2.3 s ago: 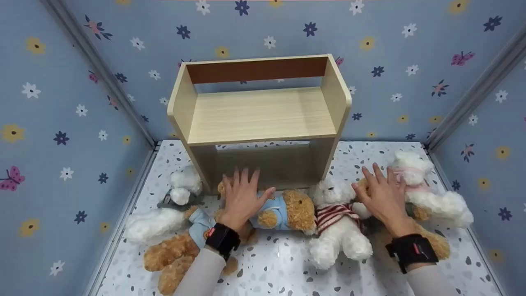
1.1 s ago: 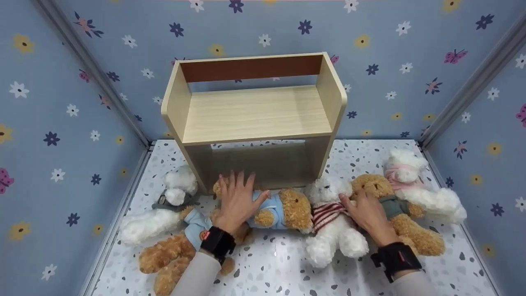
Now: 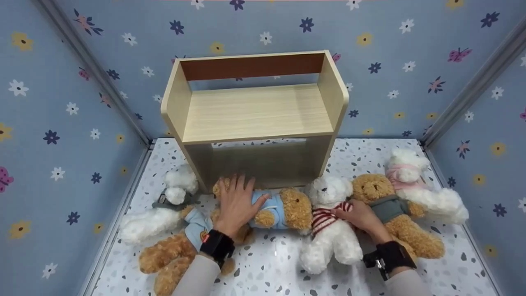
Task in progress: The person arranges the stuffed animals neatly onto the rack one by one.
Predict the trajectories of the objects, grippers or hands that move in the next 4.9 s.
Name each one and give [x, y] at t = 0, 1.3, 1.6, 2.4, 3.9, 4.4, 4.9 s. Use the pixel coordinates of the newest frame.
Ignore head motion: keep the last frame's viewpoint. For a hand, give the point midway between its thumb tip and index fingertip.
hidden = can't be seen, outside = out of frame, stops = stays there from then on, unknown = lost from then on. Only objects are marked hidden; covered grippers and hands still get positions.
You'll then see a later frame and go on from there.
white teddy bear in red-striped sweater: [330, 218] [329, 196] [320, 192] [303, 187] [296, 142] [301, 113] [297, 103]
left hand: [255, 183] [290, 182] [295, 185] [287, 188] [277, 143] [284, 116] [285, 108]
right hand: [332, 206] [340, 179] [330, 173] [322, 183] [314, 162] [311, 145] [305, 130]

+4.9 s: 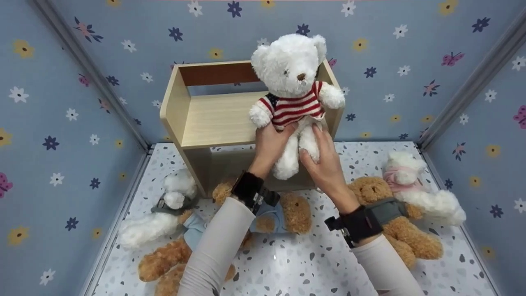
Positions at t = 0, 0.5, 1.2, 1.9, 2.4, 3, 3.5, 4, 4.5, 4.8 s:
white teddy bear in red-striped sweater: [294, 107] [296, 92] [302, 88] [298, 82] stops
left hand: [282, 112] [276, 98] [289, 114] [294, 112] [287, 112] [283, 139] [271, 190] [263, 196] [263, 205] [262, 205]
right hand: [303, 134] [300, 130] [302, 122] [303, 118] [306, 115] [317, 142] [321, 172] [310, 190] [293, 203] [290, 204]

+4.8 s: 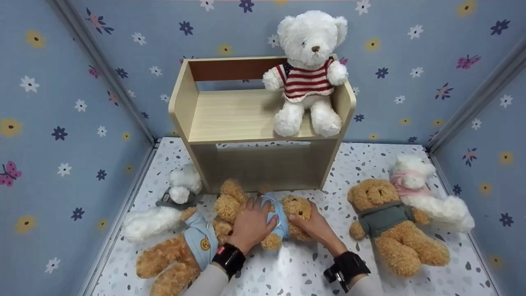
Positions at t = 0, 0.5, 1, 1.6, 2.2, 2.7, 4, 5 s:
brown teddy bear in light blue hoodie: [272, 216] [277, 209] [290, 202] [304, 213] [301, 213] [293, 206] [286, 192] [246, 116]
left hand: [266, 204] [271, 199] [272, 195] [284, 203] [290, 213] [284, 203] [274, 198] [232, 115]
right hand: [295, 203] [298, 194] [317, 186] [326, 189] [320, 180] [305, 194] [315, 194] [321, 194]

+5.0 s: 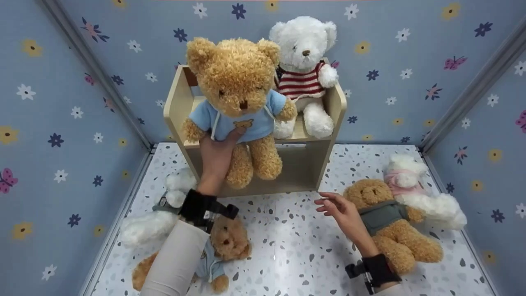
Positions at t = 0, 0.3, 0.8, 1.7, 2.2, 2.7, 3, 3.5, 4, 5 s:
brown teddy bear in light blue hoodie: [240, 119] [232, 100] [219, 75] [244, 76] [246, 80] stops
left hand: [226, 118] [214, 97] [210, 78] [232, 80] [233, 86] [250, 88] [259, 97] [250, 103] [241, 115] [247, 171]
right hand: [316, 195] [316, 196] [313, 198] [313, 199] [311, 199] [313, 200] [312, 201] [314, 200] [320, 200] [357, 189]

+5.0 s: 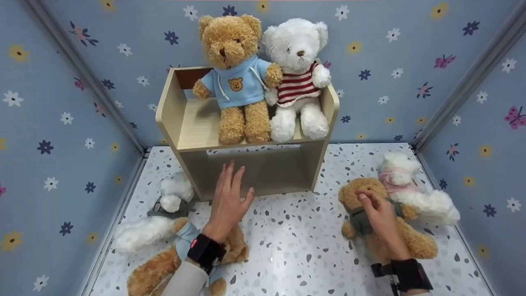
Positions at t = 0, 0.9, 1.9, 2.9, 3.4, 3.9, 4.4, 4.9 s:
brown teddy bear in dark green shirt: [374, 217] [374, 217] [380, 219] [316, 209] [297, 208] [295, 210] [294, 211] [287, 210]
left hand: [242, 173] [240, 196] [244, 207] [292, 211] [284, 206] [283, 207] [282, 206] [277, 202]
right hand: [352, 189] [386, 204] [375, 225] [319, 198] [306, 208] [305, 208] [303, 207] [298, 209]

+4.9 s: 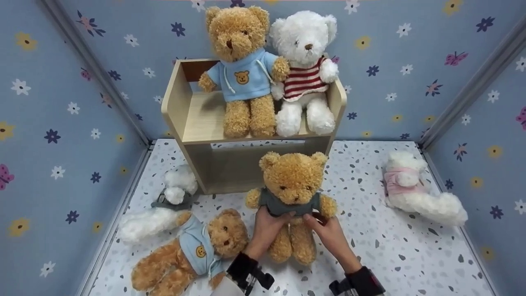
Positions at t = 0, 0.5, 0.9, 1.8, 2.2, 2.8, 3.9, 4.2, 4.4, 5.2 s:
brown teddy bear in light blue hoodie: [242, 76] [242, 76] [242, 76] [242, 76] [242, 76] [242, 76] [242, 76] [242, 76] [242, 76] [253, 70]
brown teddy bear in dark green shirt: [290, 205] [264, 182] [234, 152] [185, 96] [193, 85] [201, 78] stops
left hand: [280, 197] [255, 175] [221, 145] [175, 88] [179, 81] [191, 81] [194, 79] [194, 81] [196, 81] [201, 84]
right hand: [302, 205] [303, 205] [304, 205] [307, 207] [305, 209] [304, 211] [294, 172] [274, 119] [265, 96] [270, 65]

